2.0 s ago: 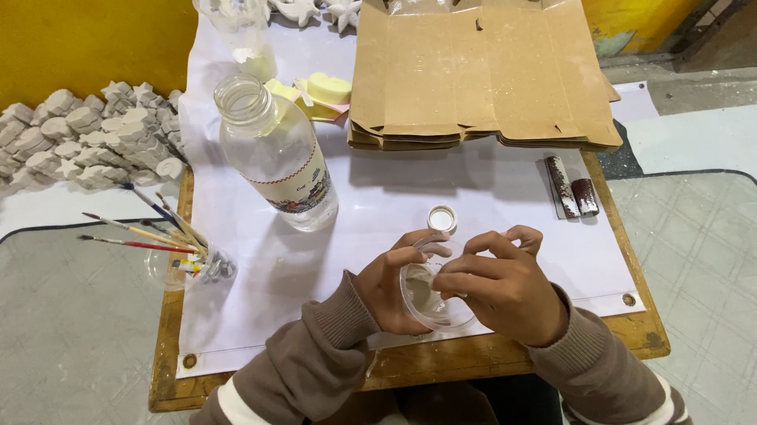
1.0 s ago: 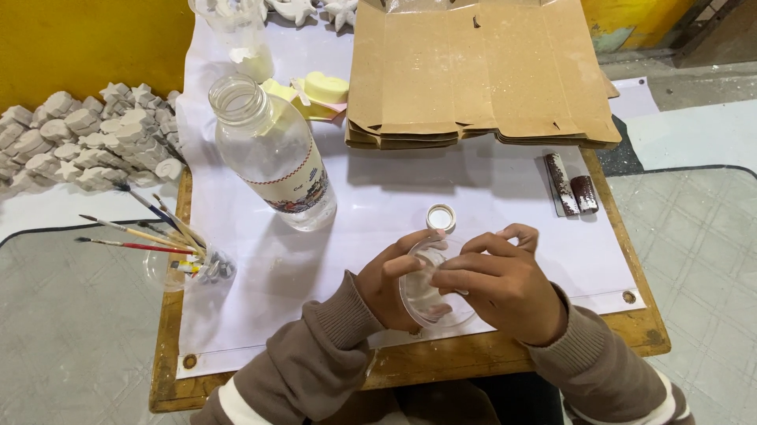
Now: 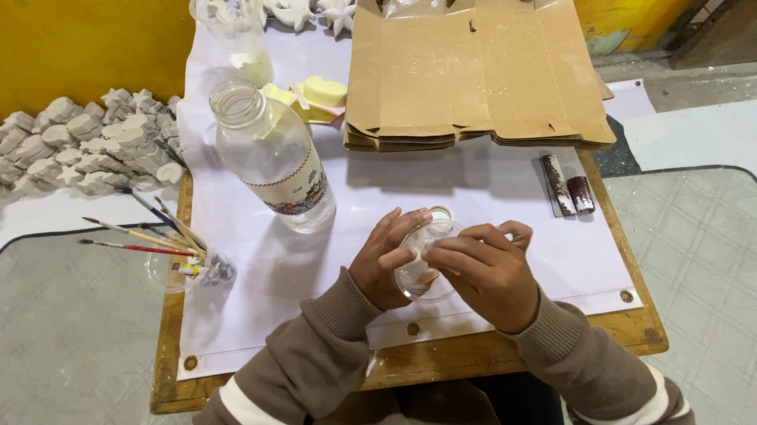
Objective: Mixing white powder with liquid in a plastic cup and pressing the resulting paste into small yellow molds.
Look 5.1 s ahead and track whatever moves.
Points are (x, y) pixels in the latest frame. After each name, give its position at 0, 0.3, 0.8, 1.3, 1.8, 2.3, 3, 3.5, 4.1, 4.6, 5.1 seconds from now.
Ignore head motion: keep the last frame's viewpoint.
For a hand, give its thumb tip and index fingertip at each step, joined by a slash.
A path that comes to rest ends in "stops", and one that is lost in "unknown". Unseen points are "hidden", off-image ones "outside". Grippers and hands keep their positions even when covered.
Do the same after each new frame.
clear plastic stirring spoon: (421, 254) (415, 260) (414, 255) (414, 251) (416, 252) (414, 260) (408, 262) (416, 255) (436, 255) (420, 258) (421, 256)
left hand: (441, 273)/(416, 257) (440, 271)/(414, 256) (441, 270)/(414, 254) (438, 270)/(410, 251) (437, 270)/(408, 251) (438, 270)/(408, 250) (438, 269)/(401, 252) (435, 271)/(407, 252) (441, 275)/(414, 256) stops
right hand: (433, 255)/(421, 255) (426, 262)/(417, 262) (424, 257)/(414, 259) (427, 253)/(414, 252) (428, 250)/(417, 252) (428, 257)/(416, 257) (425, 267)/(419, 277) (428, 260)/(418, 261) (447, 257)/(439, 254) (436, 252)/(421, 258) (438, 254)/(425, 256)

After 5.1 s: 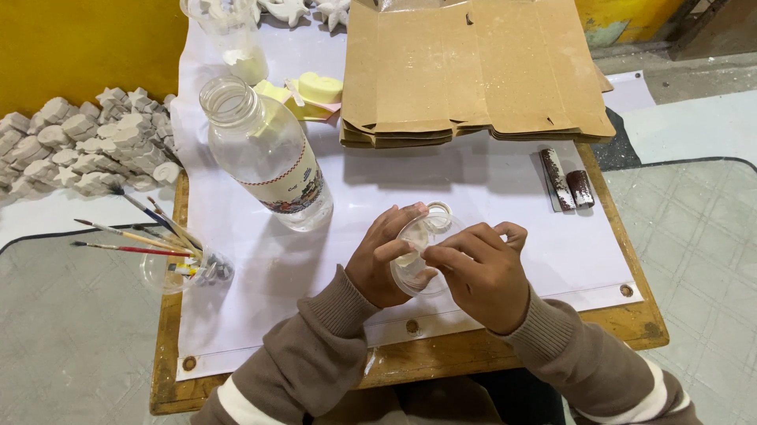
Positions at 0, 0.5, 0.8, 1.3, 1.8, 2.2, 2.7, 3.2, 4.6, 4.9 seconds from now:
right hand: (436, 251)/(423, 253) (433, 255)/(422, 260) (437, 245)/(422, 257) (421, 262)/(419, 275) (433, 253)/(423, 258) (438, 254)/(429, 256) (442, 244)/(426, 250) (440, 254)/(431, 259) (431, 258)/(428, 271) (440, 248)/(427, 258)

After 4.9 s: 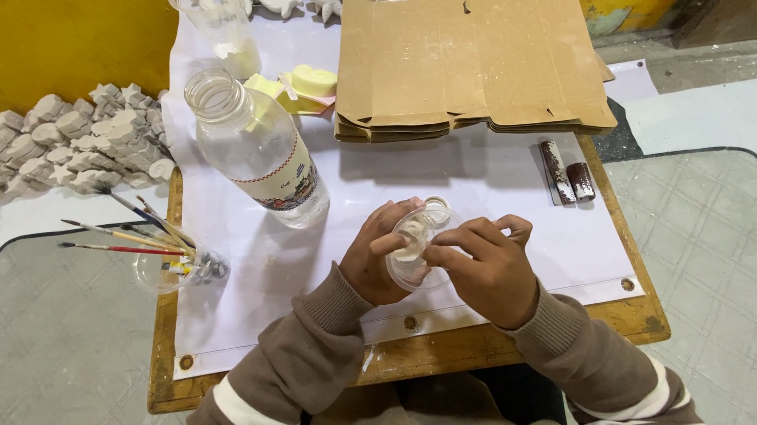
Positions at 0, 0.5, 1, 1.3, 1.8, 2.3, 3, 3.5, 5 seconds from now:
clear plastic cup of paste: (414, 247) (418, 251) (416, 249) (416, 249) (416, 248) (415, 250) (418, 246) (419, 242) (429, 227)
clear plastic stirring spoon: (421, 246) (418, 258) (420, 248) (420, 245) (418, 250) (418, 250) (427, 241) (428, 240) (438, 239)
left hand: (439, 264)/(408, 244) (437, 269)/(414, 247) (437, 266)/(408, 244) (439, 269)/(411, 243) (439, 265)/(409, 243) (441, 267)/(412, 247) (439, 261)/(410, 243) (442, 259)/(411, 242) (432, 240)/(402, 196)
right hand: (437, 244)/(423, 255) (432, 258)/(424, 260) (436, 251)/(427, 251) (435, 244)/(419, 248) (432, 246)/(422, 253) (432, 249)/(418, 258) (440, 246)/(419, 249) (439, 246)/(421, 248) (456, 241)/(449, 239)

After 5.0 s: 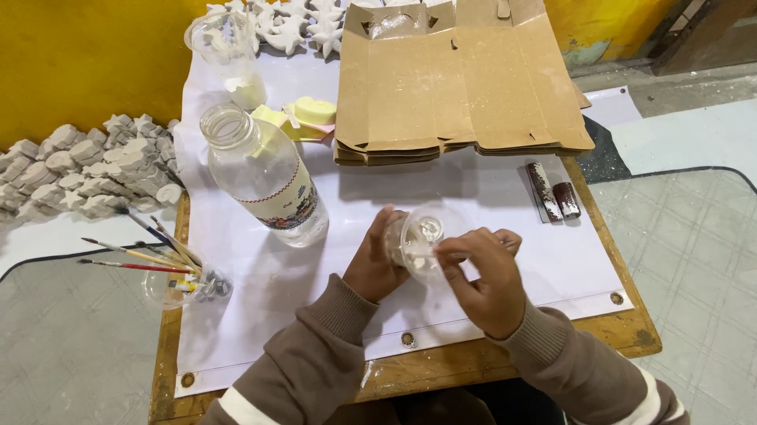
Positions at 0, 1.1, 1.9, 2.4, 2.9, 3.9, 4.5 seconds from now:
clear plastic cup of paste: (420, 243) (410, 234) (395, 237) (408, 253) (414, 251) (372, 208) (384, 222)
clear plastic stirring spoon: (426, 253) (424, 242) (432, 224) (410, 264) (415, 254) (374, 207) (374, 207)
white bottle cap: (429, 229) (429, 229) (429, 229) (429, 229) (429, 229) hidden (460, 164)
left hand: (424, 256)/(394, 214) (390, 227)/(377, 215) (402, 238)/(362, 208) (414, 251)/(386, 220) (410, 242)/(390, 219) (400, 229)/(355, 203) (396, 262)/(348, 219)
right hand: (444, 254)/(437, 253) (438, 241)/(438, 240) (476, 227)/(473, 224) (427, 264)/(430, 277) (424, 263)/(425, 271) (418, 247)/(413, 211) (437, 187)/(470, 170)

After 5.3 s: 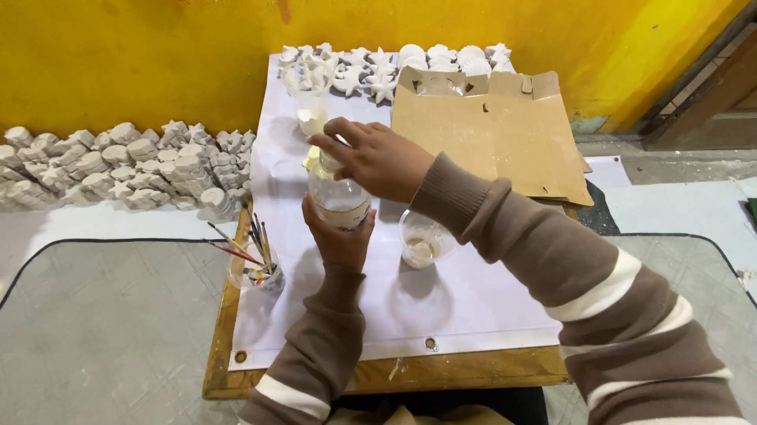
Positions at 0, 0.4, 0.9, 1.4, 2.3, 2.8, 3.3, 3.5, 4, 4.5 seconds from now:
clear plastic bottle with label: (339, 195) (339, 196) (343, 198) (343, 199) (342, 198) (301, 186) (283, 187) stops
white bottle cap: (332, 144) (328, 155) hidden hidden hidden (287, 141) (257, 143) (264, 138) stops
clear plastic cup of white powder: (309, 100) (309, 100) (309, 100) (309, 100) (309, 100) (309, 100) (309, 100) (309, 100) (310, 101) (327, 47)
left hand: (372, 210)/(306, 192) (373, 214)/(306, 194) (372, 216)/(309, 194) (372, 218)/(310, 190) (372, 217)/(308, 192) (336, 199)/(279, 194) (370, 221)/(370, 205) (365, 233)/(366, 207) (428, 264)/(399, 211) (414, 262)/(398, 210)
right hand: (332, 173)/(311, 137) (332, 167)/(313, 137) (316, 170)/(341, 137) (351, 167)/(331, 153) (322, 169)/(332, 136) (290, 165)/(275, 129) (257, 164)/(236, 128) (297, 76)/(296, 72) (323, 96)/(322, 90) (343, 62)/(346, 56)

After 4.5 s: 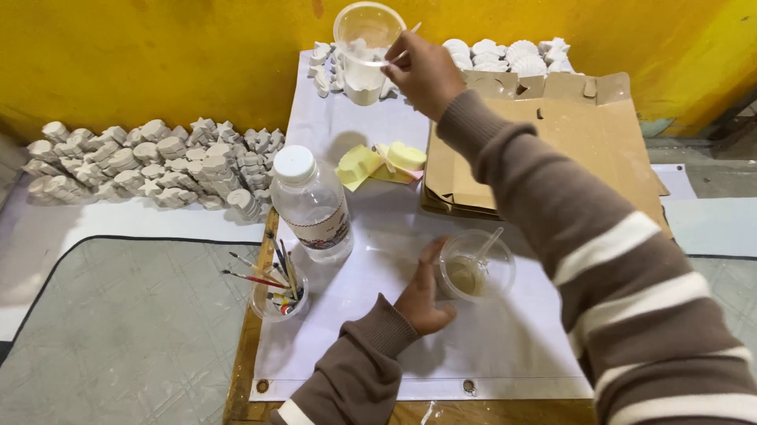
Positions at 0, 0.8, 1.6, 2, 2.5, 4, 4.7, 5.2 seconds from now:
clear plastic cup of white powder: (367, 53) (403, 245) (424, 266) (420, 252) (416, 243) (405, 233) (392, 110) (355, 105)
powder-coated clear plastic spoon: (393, 45) (435, 240) (437, 267) (438, 251) (483, 231) (423, 225) (427, 95) hidden
left hand: (456, 300)/(439, 240) (413, 248)/(387, 232) (419, 248)/(379, 240) (419, 245)/(376, 233) (410, 239)/(374, 229) (416, 246)/(370, 224) (420, 277)/(398, 235) (465, 300)/(450, 253)
right hand: (385, 71)/(389, 64) (463, 268)/(466, 241) (466, 270)/(456, 271) (490, 237)/(472, 243) (567, 214)/(541, 222) (453, 209)/(455, 154) (415, 78)/(413, 100) (375, 78)/(373, 100)

